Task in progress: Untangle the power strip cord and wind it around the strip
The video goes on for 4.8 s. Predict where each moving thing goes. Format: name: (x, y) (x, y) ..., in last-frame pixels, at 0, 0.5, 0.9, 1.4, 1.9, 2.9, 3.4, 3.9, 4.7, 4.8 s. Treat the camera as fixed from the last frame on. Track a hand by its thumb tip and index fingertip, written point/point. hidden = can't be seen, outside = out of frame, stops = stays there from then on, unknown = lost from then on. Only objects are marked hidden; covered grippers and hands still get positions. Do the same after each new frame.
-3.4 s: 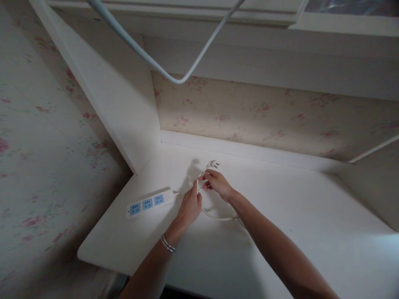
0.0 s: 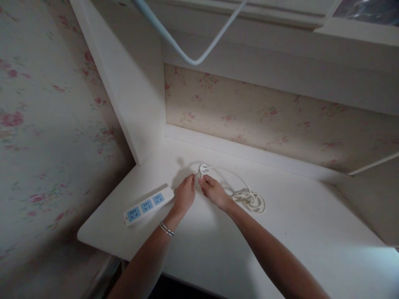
white power strip with blue sockets and cord: (148, 205) (152, 204) (151, 206) (151, 207) (151, 207) (144, 214) (138, 204) (146, 202) (149, 205) (149, 206)
left hand: (193, 181)/(195, 176) (192, 180)/(196, 177) (191, 182)/(191, 171) (192, 181)/(193, 172) (194, 183)/(195, 175) (189, 199)/(185, 203) (174, 183)/(171, 186) (177, 178)/(174, 180) (182, 180)/(180, 184) (184, 181)/(181, 185)

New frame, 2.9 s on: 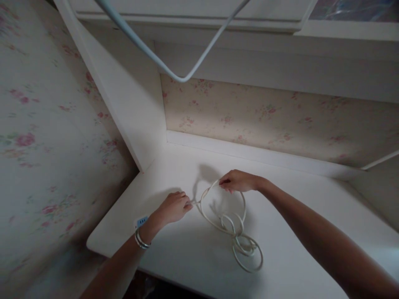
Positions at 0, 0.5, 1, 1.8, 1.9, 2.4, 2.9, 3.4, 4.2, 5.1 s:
white power strip with blue sockets and cord: (147, 221) (142, 211) (149, 209) (153, 211) (153, 212) (170, 214) (170, 218) (170, 219) (169, 220) (148, 210)
left hand: (192, 203)/(188, 207) (176, 188)/(174, 191) (179, 183)/(177, 185) (184, 185)/(182, 189) (186, 186)/(184, 189) (190, 189)/(193, 194) (194, 187)/(189, 181) (189, 190)/(191, 181) (193, 192)/(201, 186) (188, 184)/(181, 190)
right hand: (223, 187)/(224, 194) (291, 194)/(297, 203) (317, 264)/(299, 261) (205, 183)/(204, 191) (211, 176)/(207, 182) (192, 183)/(191, 191) (205, 200)/(201, 201) (198, 205)/(191, 209) (196, 196)/(193, 183) (227, 198)/(233, 208)

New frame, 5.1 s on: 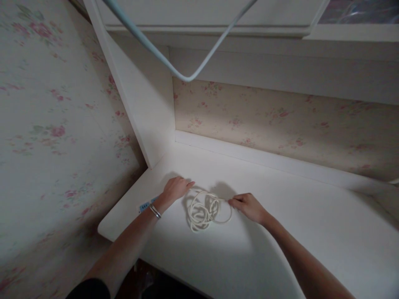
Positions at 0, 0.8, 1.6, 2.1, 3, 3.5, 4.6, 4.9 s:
white power strip with blue sockets and cord: (153, 203) (173, 207) (174, 219) (178, 221) (180, 222) (183, 218) (186, 219) (187, 218)
left hand: (193, 183)/(185, 188) (195, 177)/(192, 184) (198, 189)/(199, 195) (204, 192)/(200, 197) (210, 194)/(201, 193) (203, 189)/(206, 193) (204, 183)/(202, 191) (205, 180)/(205, 188)
right hand: (230, 199)/(236, 210) (237, 255)/(230, 256) (199, 187)/(194, 198) (206, 188)/(207, 182) (211, 204)/(210, 205) (203, 189)/(205, 200) (211, 192)/(211, 195) (208, 191)/(206, 187)

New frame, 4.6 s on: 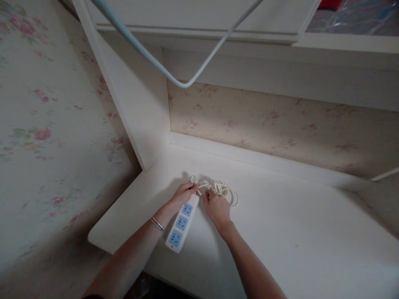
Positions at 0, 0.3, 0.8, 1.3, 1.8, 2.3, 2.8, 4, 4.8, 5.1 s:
white power strip with blue sockets and cord: (182, 223) (184, 221) (185, 219) (177, 220) (179, 222) (182, 221) (179, 224) (175, 196) (171, 173) (174, 174)
left hand: (200, 186)/(198, 193) (201, 183)/(202, 191) (200, 181)/(199, 181) (201, 189)/(199, 190) (207, 187)/(205, 195) (207, 189)/(205, 194) (209, 203)/(210, 203) (181, 203)/(182, 188) (176, 175)/(171, 171) (169, 172)/(170, 170)
right hand: (207, 194)/(207, 197) (205, 193)/(202, 189) (204, 193)/(205, 185) (205, 194)/(203, 188) (212, 195)/(208, 196) (212, 194)/(209, 197) (209, 197)/(206, 194) (221, 192)/(221, 190) (205, 194)/(205, 186) (208, 206)/(206, 207)

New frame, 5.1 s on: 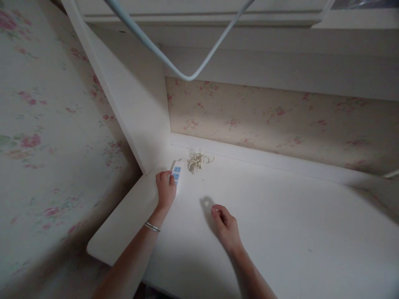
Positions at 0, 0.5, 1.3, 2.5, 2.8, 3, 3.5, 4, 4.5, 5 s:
left hand: (171, 176)/(172, 173) (224, 203)/(215, 215) (222, 203)/(214, 212) stops
right hand: (213, 211)/(211, 212) (217, 212)/(221, 225) (217, 210)/(221, 221) stops

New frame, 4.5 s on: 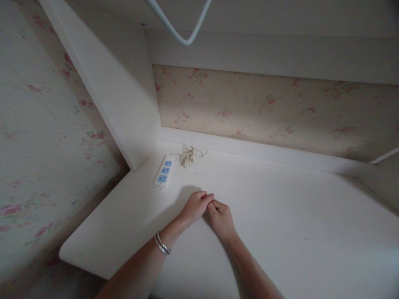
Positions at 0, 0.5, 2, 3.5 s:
white power strip with blue sockets and cord: (165, 171) (165, 171) (164, 170) (170, 186)
left hand: (214, 195)/(204, 203) (213, 195)/(205, 203) (204, 187)/(200, 197) (213, 196)/(219, 191)
right hand: (209, 202)/(212, 214) (208, 202)/(212, 214) (190, 158)/(192, 158) (230, 205)/(227, 193)

